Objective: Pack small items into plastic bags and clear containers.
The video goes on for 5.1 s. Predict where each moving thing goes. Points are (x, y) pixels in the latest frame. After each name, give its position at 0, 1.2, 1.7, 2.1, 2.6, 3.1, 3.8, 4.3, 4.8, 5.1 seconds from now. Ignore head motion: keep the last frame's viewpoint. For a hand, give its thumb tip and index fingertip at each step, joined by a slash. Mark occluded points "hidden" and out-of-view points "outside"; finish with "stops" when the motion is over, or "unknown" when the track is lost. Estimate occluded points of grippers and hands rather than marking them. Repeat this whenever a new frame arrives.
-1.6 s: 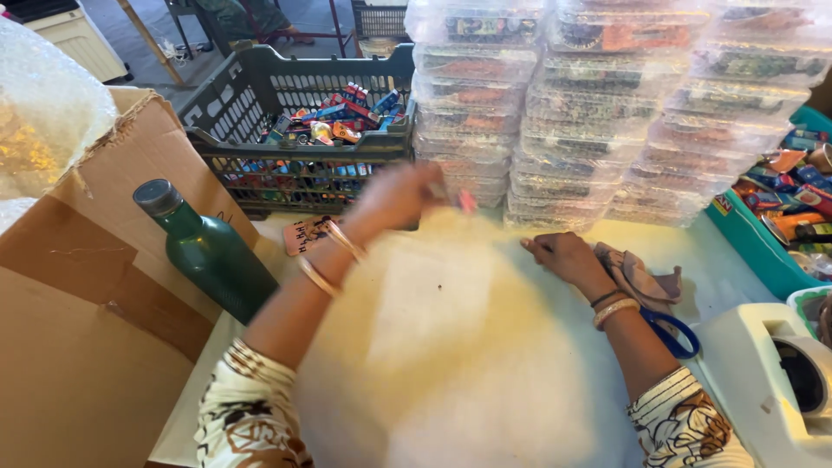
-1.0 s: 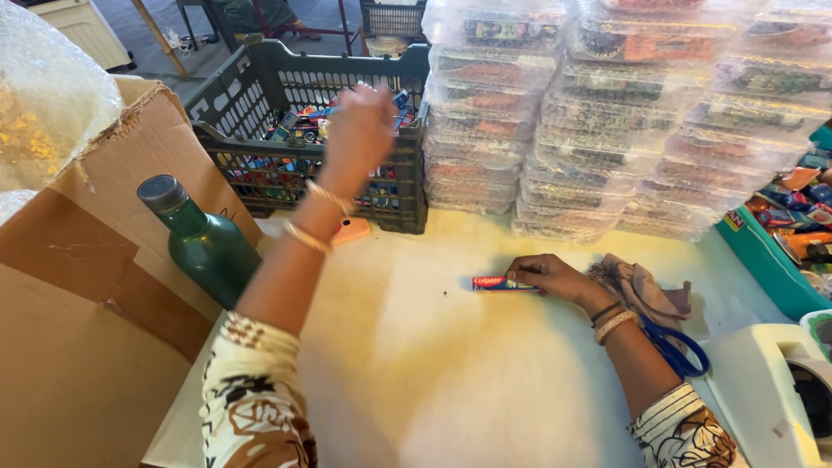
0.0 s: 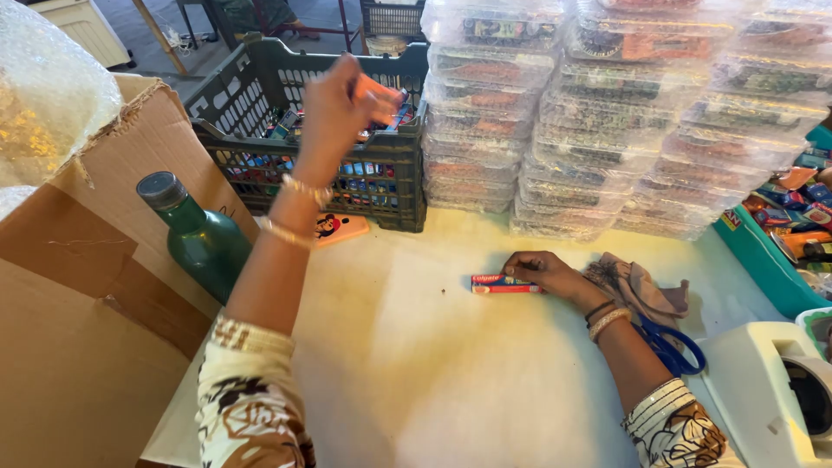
orange soap packet: (376, 96) (459, 306) stops
small dark hair oil bottle: hidden hidden hidden hidden (516, 320) (531, 326) stops
left hand: (372, 96)/(355, 91) (334, 129)/(318, 125) (326, 92)/(321, 90) (443, 207)/(449, 190) (481, 275)/(473, 260) (384, 112)/(385, 111) (350, 149)/(330, 138) (405, 143)/(394, 144) (355, 163)/(345, 154) (311, 159)/(304, 147)
right hand: (509, 272)/(506, 277) (510, 266)/(506, 271) (509, 270)/(505, 276) (504, 262)/(499, 254) (509, 317)/(503, 307) (515, 319)/(515, 311) (518, 317)/(521, 312) stops

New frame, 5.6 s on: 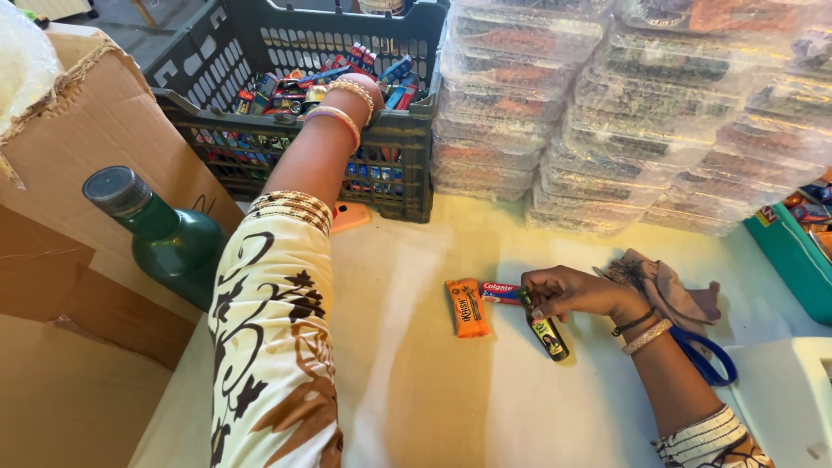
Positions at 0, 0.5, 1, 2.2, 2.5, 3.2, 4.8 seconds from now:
left hand: (373, 124)/(360, 118) (376, 113)/(367, 111) (379, 115)/(369, 111) (317, 128)/(287, 118) (282, 129)/(267, 117) (332, 112)/(338, 99) unknown

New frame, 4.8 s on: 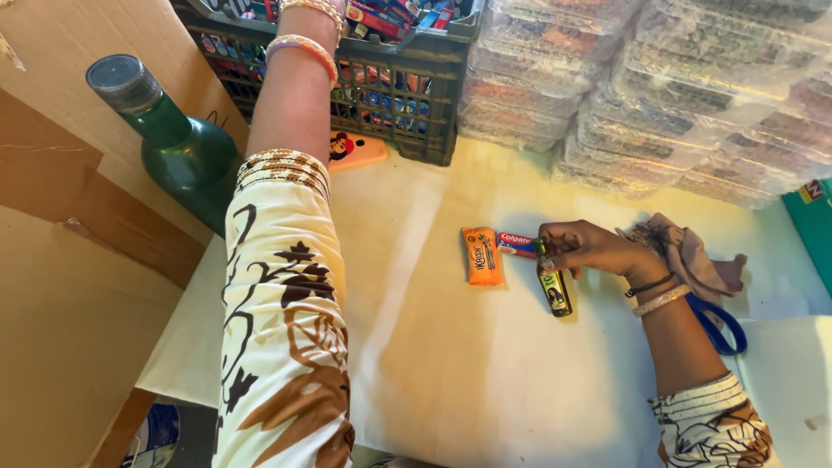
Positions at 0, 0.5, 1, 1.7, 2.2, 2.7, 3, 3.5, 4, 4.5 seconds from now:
small dark hair oil bottle: (554, 286) (572, 301) (588, 296) (596, 291) (604, 306) (580, 306) (554, 303) stops
small round shiny metal container: hidden hidden hidden hidden hidden (583, 119) (537, 233) (521, 228) (523, 225) (497, 213)
brownish-pink wiping cloth: (689, 257) (689, 257) (689, 257) (689, 257) (689, 257) (689, 257) (662, 242) (682, 220) (702, 233) (525, 233)
right hand: (546, 269)/(544, 263) (545, 267)/(543, 264) (549, 270)/(552, 268) (548, 284)/(552, 281) (542, 284)/(545, 282) (531, 263)/(544, 255) (639, 253)/(650, 236) (693, 194)/(690, 186) (705, 205)/(705, 196) (517, 213)/(516, 193)

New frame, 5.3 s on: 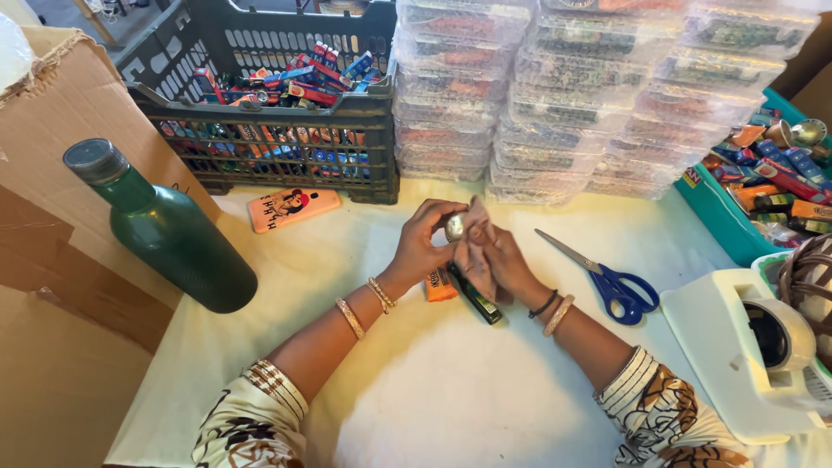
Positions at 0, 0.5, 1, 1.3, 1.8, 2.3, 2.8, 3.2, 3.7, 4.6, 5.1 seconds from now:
small dark hair oil bottle: (476, 296) (476, 296) (476, 296) (467, 267) (445, 240) (452, 229) (459, 277) (475, 275) (441, 231) (439, 250) (418, 238)
small round shiny metal container: (455, 227) (414, 229) (402, 230) stops
brownish-pink wiping cloth: (474, 252) (516, 252) (524, 241) (529, 239) (464, 257) (471, 261) (454, 220) (465, 240) (472, 264) (474, 256) (480, 247)
left hand: (462, 242)/(462, 205) (421, 242)/(426, 218) (451, 293)/(459, 279) (464, 263)/(472, 249) (460, 237)/(457, 221) (460, 230)/(457, 218) (472, 254)/(470, 256) (480, 274)/(479, 274) (444, 215)/(451, 213) (451, 227)/(458, 229) (433, 226)/(429, 210)
right hand: (475, 229)/(466, 237) (514, 223)/(516, 198) (538, 212)/(549, 203) (533, 198)/(526, 195) (445, 255)/(446, 220) (476, 226)/(462, 231) (485, 217)/(475, 208) (478, 220)/(467, 241) (474, 221)/(462, 248) (466, 251)/(477, 251) (491, 283)/(479, 250)

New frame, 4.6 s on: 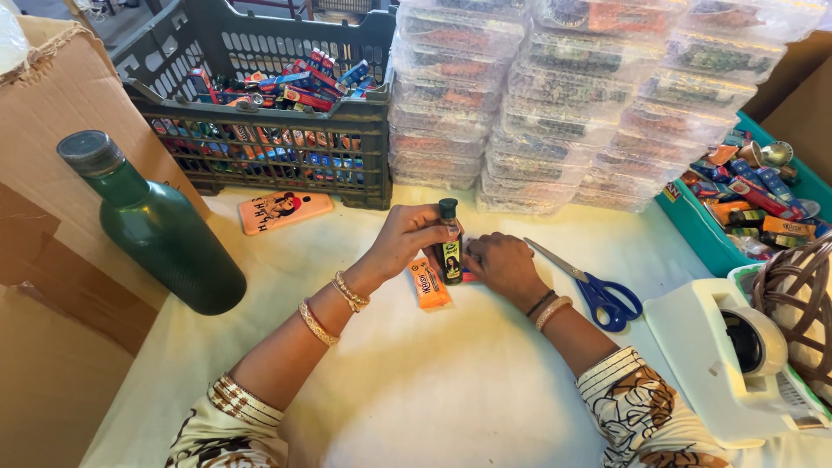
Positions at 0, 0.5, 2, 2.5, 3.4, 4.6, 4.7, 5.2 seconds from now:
small Colgate toothpaste box: (469, 274) (472, 272) (480, 259) (497, 257) stops
orange soap packet: (429, 283) (429, 283) (429, 283) (446, 284) hidden (470, 245) (476, 252) (489, 281)
small dark hair oil bottle: (450, 247) (422, 239) hidden (419, 249) stops
brownish-pink wiping cloth: (473, 260) (479, 251) (497, 272) (538, 220) (455, 257) (520, 259) (540, 244) (583, 256)
left hand: (451, 231)/(458, 233) (431, 231)/(428, 215) (463, 267)/(460, 245) (424, 289)/(445, 278) (438, 231)/(462, 217) (451, 232)/(447, 217) (456, 242)/(458, 228) (471, 288)/(477, 273)
right hand: (463, 256)/(474, 257) (487, 288)/(476, 256) (480, 247)/(481, 262) (561, 179)/(538, 208) (455, 255)/(452, 222) (506, 244)/(501, 245) (528, 230)/(525, 234) (563, 230)/(579, 225)

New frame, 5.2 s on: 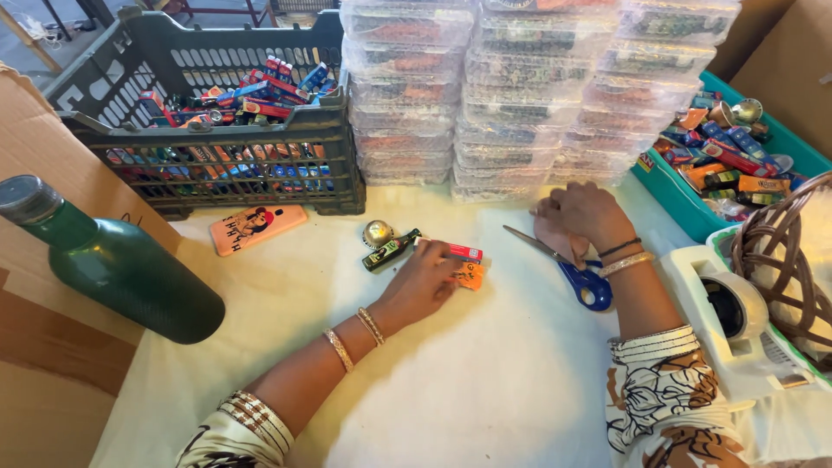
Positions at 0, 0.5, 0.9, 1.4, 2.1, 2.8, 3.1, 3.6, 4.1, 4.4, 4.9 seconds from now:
orange soap packet: (463, 274) (465, 292) stops
pale grey stone: hidden outside outside outside outside (810, 264) hidden hidden hidden hidden hidden
small clear plastic bag: hidden hidden hidden hidden outside (732, 181) (569, 251) (493, 292) (486, 291) (487, 280) (506, 272)
left hand: (449, 282)/(453, 266) (465, 297)/(477, 266) (497, 288)/(497, 275) (830, 233)/outside outside/(828, 182) (680, 149)/(709, 126) (538, 206)/(557, 190) (473, 249)/(474, 243) (469, 246)/(477, 235) (483, 261)/(483, 233) (461, 241)/(468, 238)
right hand: (537, 213)/(552, 205) (634, 198)/(653, 183) outside (831, 298)/outside outside outside (758, 192)/(732, 192) (500, 256)/(486, 238) (527, 241)/(507, 244) (501, 255)/(494, 244) (520, 236)/(514, 241)

